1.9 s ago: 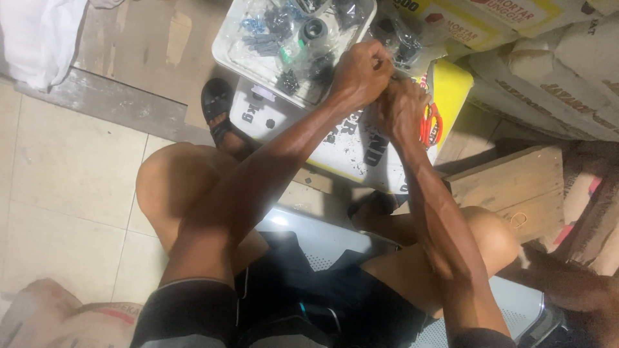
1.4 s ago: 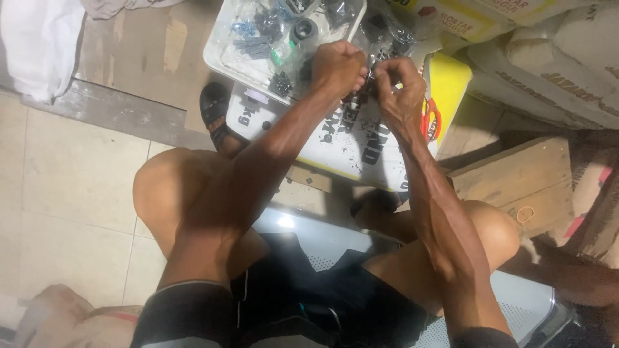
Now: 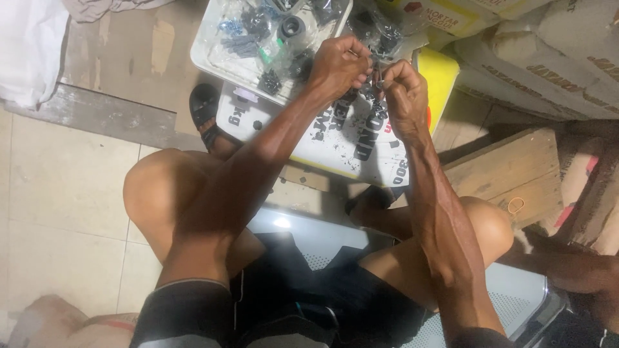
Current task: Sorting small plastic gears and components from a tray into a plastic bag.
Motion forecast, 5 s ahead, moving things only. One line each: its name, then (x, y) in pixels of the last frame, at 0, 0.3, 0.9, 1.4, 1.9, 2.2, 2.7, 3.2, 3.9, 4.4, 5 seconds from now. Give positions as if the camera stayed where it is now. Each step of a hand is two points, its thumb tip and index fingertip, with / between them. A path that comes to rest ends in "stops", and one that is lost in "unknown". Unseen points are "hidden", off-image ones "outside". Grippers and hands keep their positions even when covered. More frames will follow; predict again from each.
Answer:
small silver screw: (379, 76) (376, 77) (383, 69) (372, 53) hidden hidden hidden hidden hidden hidden hidden
small silver screw: hidden hidden hidden hidden hidden (368, 87) (408, 104) (392, 80) (387, 80) (379, 82) hidden
left hand: (369, 61)/(369, 60) (371, 65)/(371, 63) (383, 65)/(381, 70) (371, 52)/(373, 53) (359, 71)/(362, 69) (355, 103)/(351, 103) (350, 101)/(350, 104) (380, 74)/(380, 67) (381, 71)/(384, 73) (364, 84)/(378, 88) (375, 33)/(377, 37)
right hand: (387, 83)/(385, 86) (384, 86)/(383, 86) (388, 65)/(392, 64) (380, 95)/(375, 104) (349, 79)/(354, 83) (371, 91)/(371, 90) (417, 105)/(417, 99) (398, 97)/(397, 82) (393, 93)/(392, 88) (384, 88)/(386, 89) (344, 88)/(343, 98)

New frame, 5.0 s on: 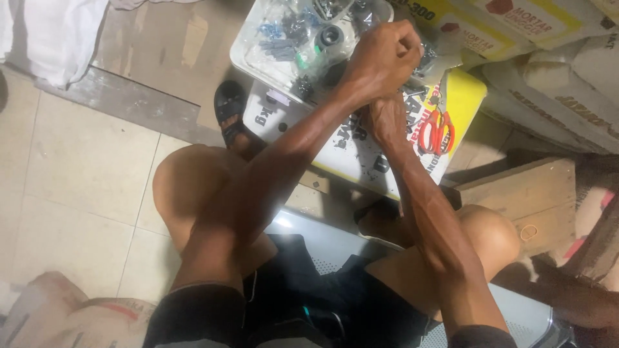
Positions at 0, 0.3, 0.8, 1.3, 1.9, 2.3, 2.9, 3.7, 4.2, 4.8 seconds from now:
small silver screw: hidden hidden (420, 110) (426, 116) (429, 102) (423, 102) (420, 103) (396, 73) (392, 60) hidden
left hand: (417, 51)/(418, 55) (412, 66)/(409, 73) (373, 109)/(373, 111) (388, 109)/(390, 107) (410, 102)/(412, 89) (410, 98)/(415, 91) (412, 103)/(423, 106) (386, 94)/(396, 96) (401, 55)/(407, 56) (370, 125)/(366, 120)
right hand: (372, 99)/(370, 109) (381, 102)/(379, 111) (430, 124)/(427, 121) (436, 127)/(432, 126) (436, 115)/(430, 116) (429, 117)/(428, 119) (429, 109)/(424, 112) (407, 112)/(402, 117) (387, 93)/(391, 100) (399, 98)/(398, 99)

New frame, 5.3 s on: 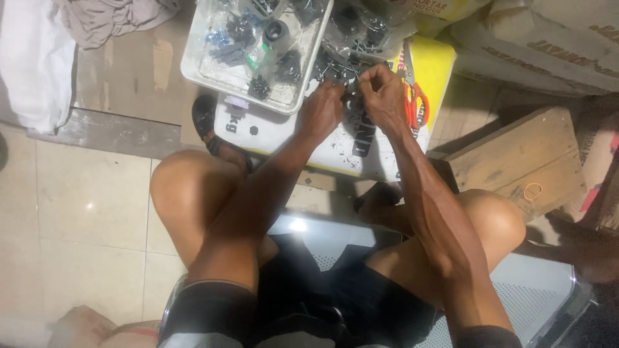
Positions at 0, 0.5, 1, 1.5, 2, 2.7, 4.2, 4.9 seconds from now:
small silver screw: hidden hidden hidden hidden hidden (367, 85) (366, 76) (386, 76)
left hand: (338, 100)/(342, 97) (338, 98)/(342, 98) (331, 108)/(330, 99) (330, 109)/(331, 100) (329, 104)/(333, 100) (340, 97)/(340, 101) (357, 88)/(358, 83) (335, 99)/(334, 103)
right hand: (363, 80)/(360, 83) (367, 84)/(370, 79) (343, 81)/(342, 77) (342, 79)/(345, 78) (349, 84)/(345, 76) (372, 92)/(365, 83) (376, 71)/(367, 73) (396, 81)/(387, 86)

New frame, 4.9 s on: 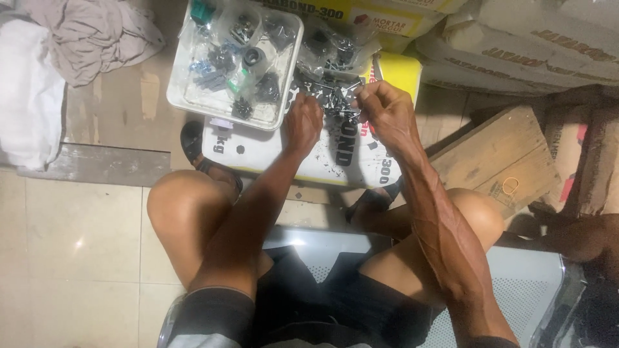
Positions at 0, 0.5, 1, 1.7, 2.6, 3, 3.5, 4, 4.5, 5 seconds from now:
small silver screw: (355, 88) (344, 103) (336, 107) (339, 104) hidden hidden hidden hidden hidden hidden
left hand: (314, 114)/(314, 118) (320, 106)/(322, 101) (320, 103)/(323, 98) (334, 106)/(338, 106) (313, 120)/(314, 116) (313, 120)/(315, 119) (315, 116)/(318, 116) (316, 113)/(321, 113) (324, 103)/(324, 98) (329, 103)/(331, 100)
right hand: (365, 91)/(357, 96) (348, 110)/(339, 112) (343, 112)/(335, 110) (343, 110)/(339, 110) (343, 113)/(338, 107) (339, 112)/(338, 112) (330, 95)/(330, 93) (327, 98)/(331, 95) (350, 110)/(348, 110) (342, 114)/(343, 113)

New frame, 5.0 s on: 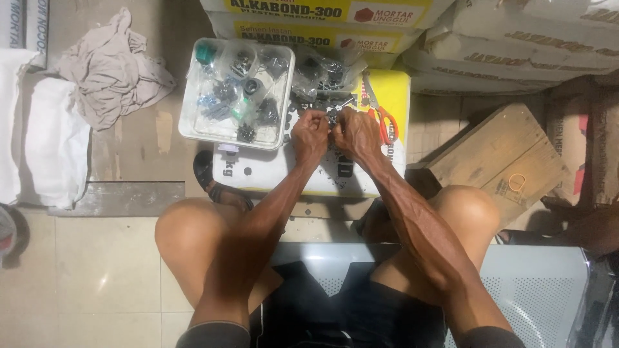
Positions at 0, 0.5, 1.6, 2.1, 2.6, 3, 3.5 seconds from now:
left hand: (325, 118)/(327, 115) (321, 111)/(325, 107) (307, 125)/(313, 123) (314, 135)/(313, 131) (312, 131)/(313, 134) (320, 133)/(319, 135) (325, 125)/(327, 121)
right hand: (339, 127)/(340, 126) (329, 114)/(326, 107) (355, 118)/(355, 108) (362, 113)/(360, 116) (354, 116)/(352, 116) (340, 128)/(338, 131) (338, 129)/(337, 133)

